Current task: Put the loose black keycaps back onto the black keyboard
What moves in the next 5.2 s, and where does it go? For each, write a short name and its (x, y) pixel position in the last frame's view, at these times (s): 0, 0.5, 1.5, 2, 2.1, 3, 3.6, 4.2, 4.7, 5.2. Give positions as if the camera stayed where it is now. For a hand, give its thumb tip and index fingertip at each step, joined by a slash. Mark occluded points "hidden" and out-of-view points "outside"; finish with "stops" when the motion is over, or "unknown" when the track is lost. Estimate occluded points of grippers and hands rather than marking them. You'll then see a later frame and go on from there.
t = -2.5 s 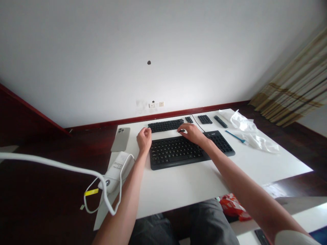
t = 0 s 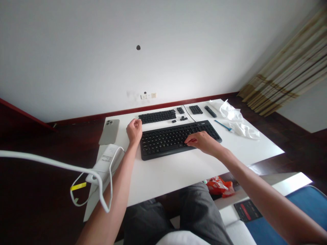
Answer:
black keycap: (174, 121) (174, 121) (174, 121) (174, 121) (174, 121) (174, 121) (174, 121) (173, 121) (174, 123) (189, 137)
right hand: (189, 143)/(185, 145) (188, 143)/(183, 144) (189, 151)/(183, 145) (189, 153)/(182, 145) (190, 153)/(182, 145) (177, 154)/(173, 149) (177, 145)/(174, 143) (176, 121)/(172, 122) (177, 125)/(176, 122) (191, 141)/(187, 137)

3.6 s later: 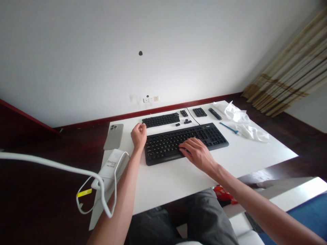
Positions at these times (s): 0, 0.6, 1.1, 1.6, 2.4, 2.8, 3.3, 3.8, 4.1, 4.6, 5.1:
black keycap: (178, 125) (177, 125) (179, 126) (194, 141) (194, 146) (194, 147) hidden hidden hidden hidden hidden
right hand: (182, 150)/(179, 147) (180, 125)/(176, 126) (182, 129)/(180, 125) (197, 145)/(193, 140) (198, 147)/(193, 148) (199, 147)/(194, 148) (196, 146)/(193, 142) (191, 122)/(194, 134) (197, 118)/(200, 131) (186, 161)/(183, 151) (181, 160)/(181, 151)

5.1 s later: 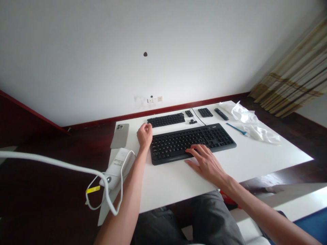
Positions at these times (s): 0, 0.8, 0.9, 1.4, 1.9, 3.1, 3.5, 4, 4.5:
black keycap: hidden (148, 127) (148, 127) (147, 128) (149, 133) (156, 150) (155, 151) stops
left hand: (150, 124)/(150, 131) (138, 125)/(142, 130) (138, 124)/(141, 130) (139, 125)/(142, 130) (140, 125)/(143, 130) (141, 124)/(143, 131) stops
right hand: (187, 161)/(187, 152) (156, 171)/(152, 159) (155, 163)/(151, 153) (151, 127)/(149, 128) (153, 132)/(151, 134) (162, 152)/(158, 152) (159, 154)/(156, 152) (159, 152)/(156, 152) (157, 147)/(157, 151)

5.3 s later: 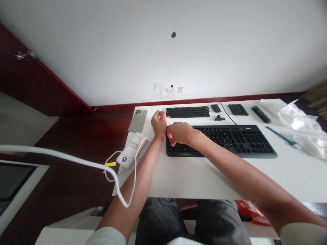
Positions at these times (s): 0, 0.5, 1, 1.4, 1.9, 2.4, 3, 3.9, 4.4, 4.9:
black keycap: (168, 114) (168, 114) (168, 114) (168, 114) (168, 114) (167, 114) (169, 122) (171, 137) stops
right hand: (174, 144)/(172, 141) (173, 145)/(172, 138) (175, 142)/(174, 137) (173, 142)/(172, 136) (173, 144)/(173, 137) (172, 115)/(167, 114) (172, 123)/(170, 122) (175, 139)/(171, 139) stops

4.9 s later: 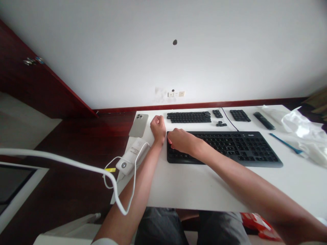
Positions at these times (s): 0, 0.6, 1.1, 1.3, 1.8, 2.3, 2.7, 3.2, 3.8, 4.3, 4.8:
black keycap: (169, 117) (169, 117) (169, 117) (169, 117) (169, 117) (169, 117) (169, 117) (169, 121) (168, 127) (170, 129) (170, 139)
right hand: (174, 143)/(172, 144) (173, 147)/(173, 143) (172, 147)/(172, 141) (172, 147)/(172, 140) (172, 148)/(173, 137) (173, 143)/(172, 136) (174, 154)/(172, 143) (172, 120)/(165, 114) (172, 126)/(167, 127) (175, 126)/(171, 128) (175, 137)/(169, 140)

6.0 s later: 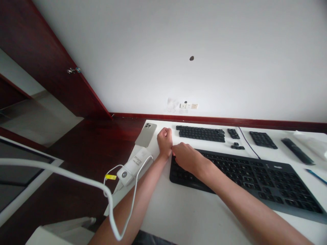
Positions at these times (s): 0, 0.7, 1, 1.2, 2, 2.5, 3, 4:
left hand: (170, 129)/(170, 137) (170, 129)/(170, 137) (170, 130)/(170, 137) (171, 130)/(170, 136) (178, 160)/(182, 159) (177, 161)/(180, 162) (176, 159)/(179, 159) (174, 168)/(181, 159)
right hand: (178, 153)/(177, 157) (179, 154)/(177, 157) (178, 153)/(177, 157) (179, 154)/(177, 156) outside outside outside outside

